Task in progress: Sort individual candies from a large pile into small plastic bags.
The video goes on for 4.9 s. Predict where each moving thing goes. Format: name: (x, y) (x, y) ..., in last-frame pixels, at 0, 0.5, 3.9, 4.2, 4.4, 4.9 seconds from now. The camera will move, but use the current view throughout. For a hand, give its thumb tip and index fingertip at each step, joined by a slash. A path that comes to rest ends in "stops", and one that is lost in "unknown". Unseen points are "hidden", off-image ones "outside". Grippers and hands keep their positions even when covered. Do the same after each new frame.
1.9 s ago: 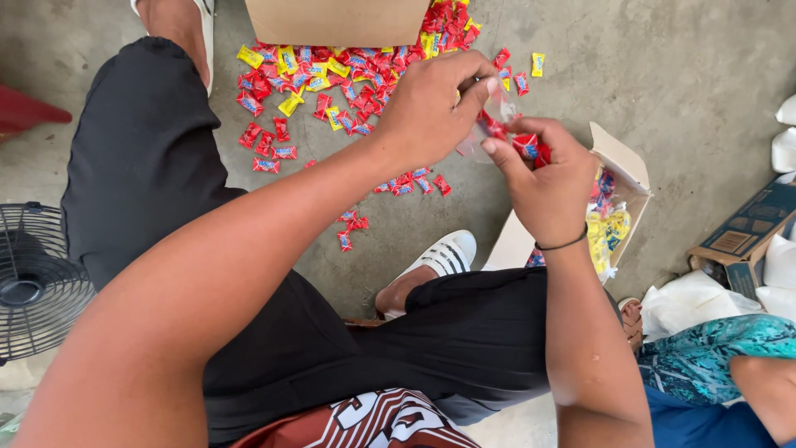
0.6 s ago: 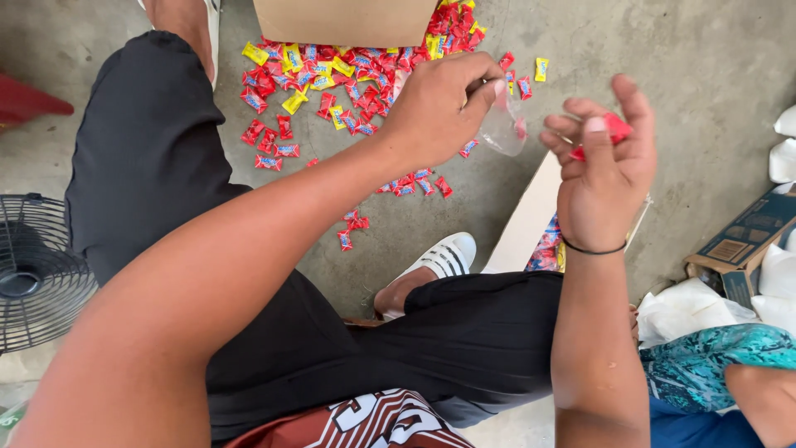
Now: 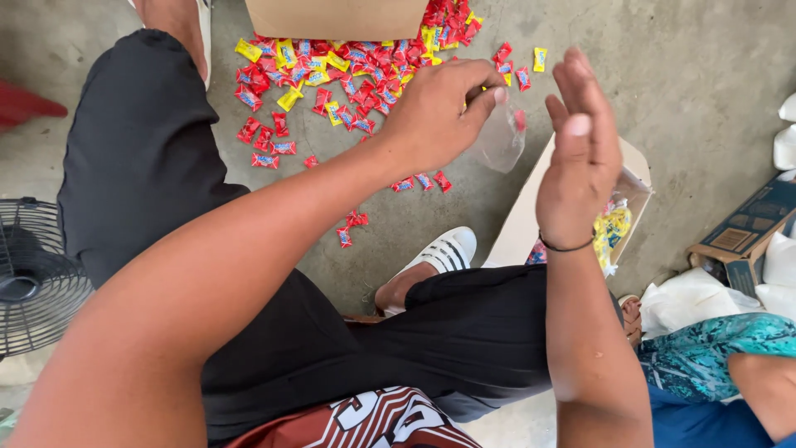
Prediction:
small clear plastic bag: (499, 137) (491, 127) hidden (472, 103) (484, 102) (487, 121)
handful of red candies: hidden hidden (456, 146) (558, 137) (554, 124) (548, 124)
right hand: (579, 119)/(578, 74) (503, 137)/(512, 112) (451, 129)/(440, 122) (565, 125)/(560, 105) (567, 107)/(561, 85) (535, 116)/(546, 98)

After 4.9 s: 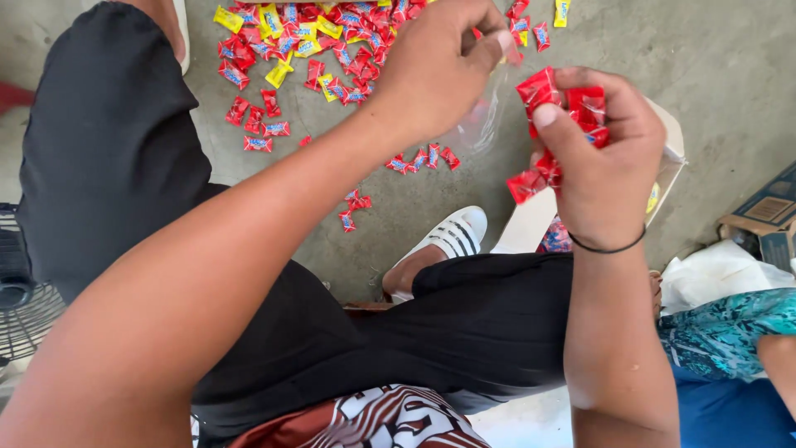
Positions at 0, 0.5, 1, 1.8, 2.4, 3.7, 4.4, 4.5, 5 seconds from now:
small clear plastic bag: (480, 118) (486, 130) (484, 122) (479, 120) (469, 141) (469, 133) (468, 122) (470, 125) (472, 113)
handful of red candies: (560, 124) (553, 147) (561, 125) (569, 132) (512, 141) (508, 144) (531, 101) (524, 110) (556, 125)
left hand: (508, 35)/(496, 46) (513, 51)/(500, 64) (503, 51)/(493, 59) (488, 46)/(477, 55) (480, 70)/(472, 80) (482, 81)/(472, 78) (476, 61)/(466, 63) (479, 59)/(468, 64) (484, 52)/(471, 59)
right hand: (542, 114)/(557, 90) (516, 127)/(532, 98) (580, 99)/(560, 66) (577, 101)/(559, 62) (536, 82)/(508, 91) (464, 140)/(483, 118) (530, 116)/(527, 95) (507, 121)/(517, 107) (558, 111)/(565, 71)

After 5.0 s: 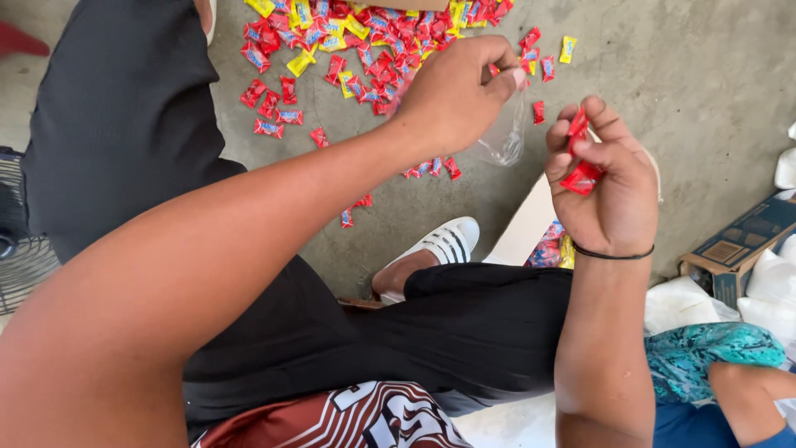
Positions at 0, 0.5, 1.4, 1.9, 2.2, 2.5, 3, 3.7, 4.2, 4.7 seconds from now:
small clear plastic bag: (501, 129) (498, 135) (513, 128) (512, 123) (500, 122) (515, 86) outside outside (380, 72) (510, 84)
handful of red candies: (580, 152) (566, 135) (625, 148) (632, 128) (722, 172) hidden hidden hidden hidden hidden
handful of red candies: hidden hidden hidden hidden hidden hidden hidden hidden (621, 101) (593, 113)
left hand: (523, 75)/(508, 81) (512, 75)/(498, 78) (529, 67)/(516, 76) (526, 68)/(515, 72) (517, 67)/(507, 72) (520, 11)/(510, 44) outside outside outside/(480, 9) (508, 27)/(503, 38)
right hand: (584, 139)/(594, 104) (563, 135)/(576, 117) (624, 135)/(644, 131) (673, 134)/(666, 115) (702, 170)/outside (608, 95)/(657, 69) (424, 93)/(430, 75) (454, 88)/(458, 76) (630, 89)/(654, 98) (629, 62)/(609, 63)

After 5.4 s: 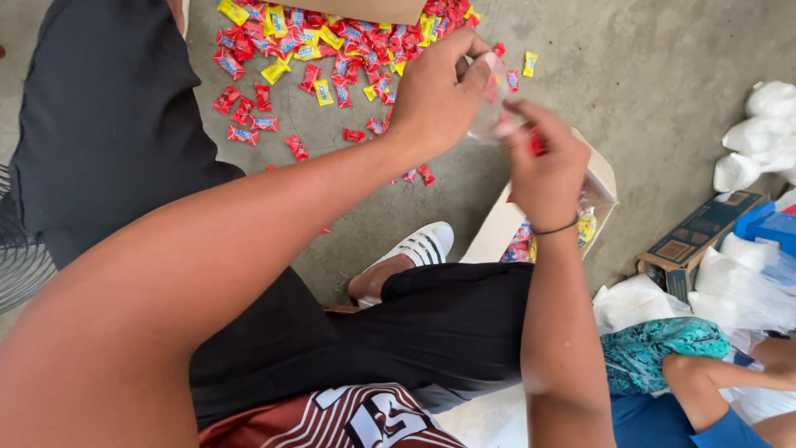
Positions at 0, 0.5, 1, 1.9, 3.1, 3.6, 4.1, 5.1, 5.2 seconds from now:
small clear plastic bag: (489, 109) (471, 100) (481, 128) (473, 121) (475, 123) (468, 121) (484, 125) (485, 63) (482, 75)
handful of red candies: (536, 143) (542, 142) (535, 130) (547, 125) (477, 111) (614, 177) hidden hidden hidden
left hand: (490, 58)/(485, 67) (476, 50)/(469, 55) (486, 75)/(480, 85) (477, 67)/(469, 73) (480, 71)/(471, 80) (482, 72)/(472, 76) (488, 57)/(480, 79) outside outside/(469, 13)
right hand: (558, 115)/(544, 111) (566, 110)/(536, 101) (583, 99)/(547, 103) (572, 110)/(539, 108) (506, 128)/(510, 104) (749, 179)/(688, 147) (575, 100)/(552, 102) (397, 144)/(399, 136) (401, 165)/(404, 157)

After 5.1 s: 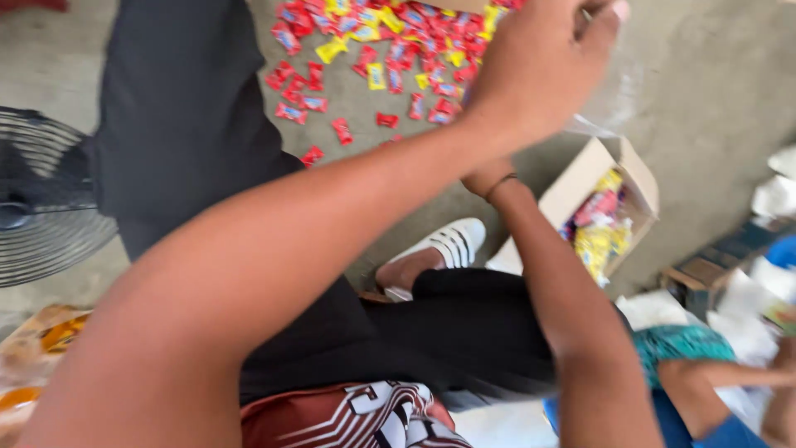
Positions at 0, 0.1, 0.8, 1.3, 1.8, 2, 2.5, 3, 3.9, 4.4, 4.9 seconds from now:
small clear plastic bag: (602, 97) (591, 108) (576, 139) (561, 130) (581, 134) (577, 145) (616, 149) (619, 107) (634, 97) (587, 136) (565, 151)
handful of red candies: hidden (466, 180) (693, 153) (761, 191) (662, 154) (714, 148) hidden hidden hidden hidden hidden
handful of red candies: (295, 92) (295, 92) (295, 92) (295, 92) (295, 92) (295, 92) (295, 92) (318, 84) (344, 74) hidden hidden
left hand: (619, 7)/(603, 18) (618, 16)/(589, 37) (615, 62)/(601, 67) (605, 63)/(590, 64) (612, 65)/(601, 67) (616, 77)/(606, 74) (659, 94)/(641, 92) (325, 41)/outside (318, 62)/(323, 55) (530, 53)/(550, 42) (409, 11)/(390, 18)
right hand: (455, 155)/(458, 146) (463, 183)/(466, 174) (758, 128)/(721, 138) (754, 182)/(716, 166) (684, 156)/(688, 131) (724, 156)/(756, 145) (642, 139)/(623, 150) (697, 137)/(675, 155) (708, 118)/(694, 125) (657, 132)/(646, 143) (636, 142)/(624, 159)

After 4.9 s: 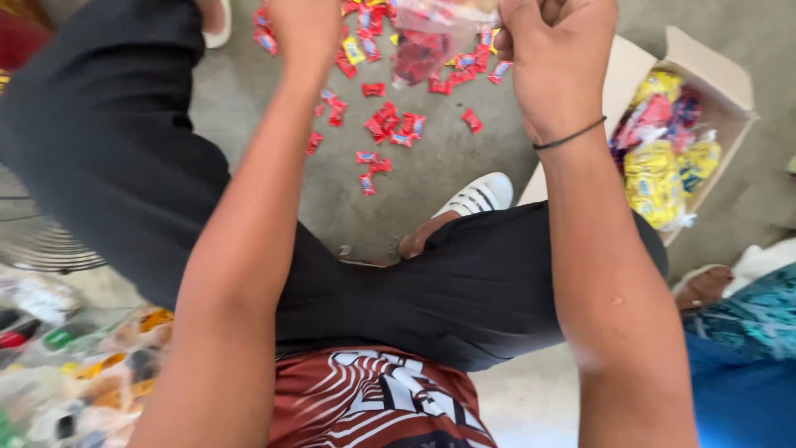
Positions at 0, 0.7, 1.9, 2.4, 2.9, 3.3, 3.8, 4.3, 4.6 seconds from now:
small clear plastic bag: (435, 35) outside (467, 27) (483, 29) (525, 8) outside outside (548, 11) (517, 11)
handful of red candies: (383, 122) (393, 113) outside hidden hidden hidden hidden hidden hidden
handful of red candies: (408, 129) (408, 129) (408, 129) (408, 129) (408, 129) (421, 127) (402, 114) outside outside
left hand: outside (391, 119)/(385, 107) outside unknown
right hand: outside/(506, 19) outside (510, 9)/(515, 20) (553, 10)/(549, 36) unknown

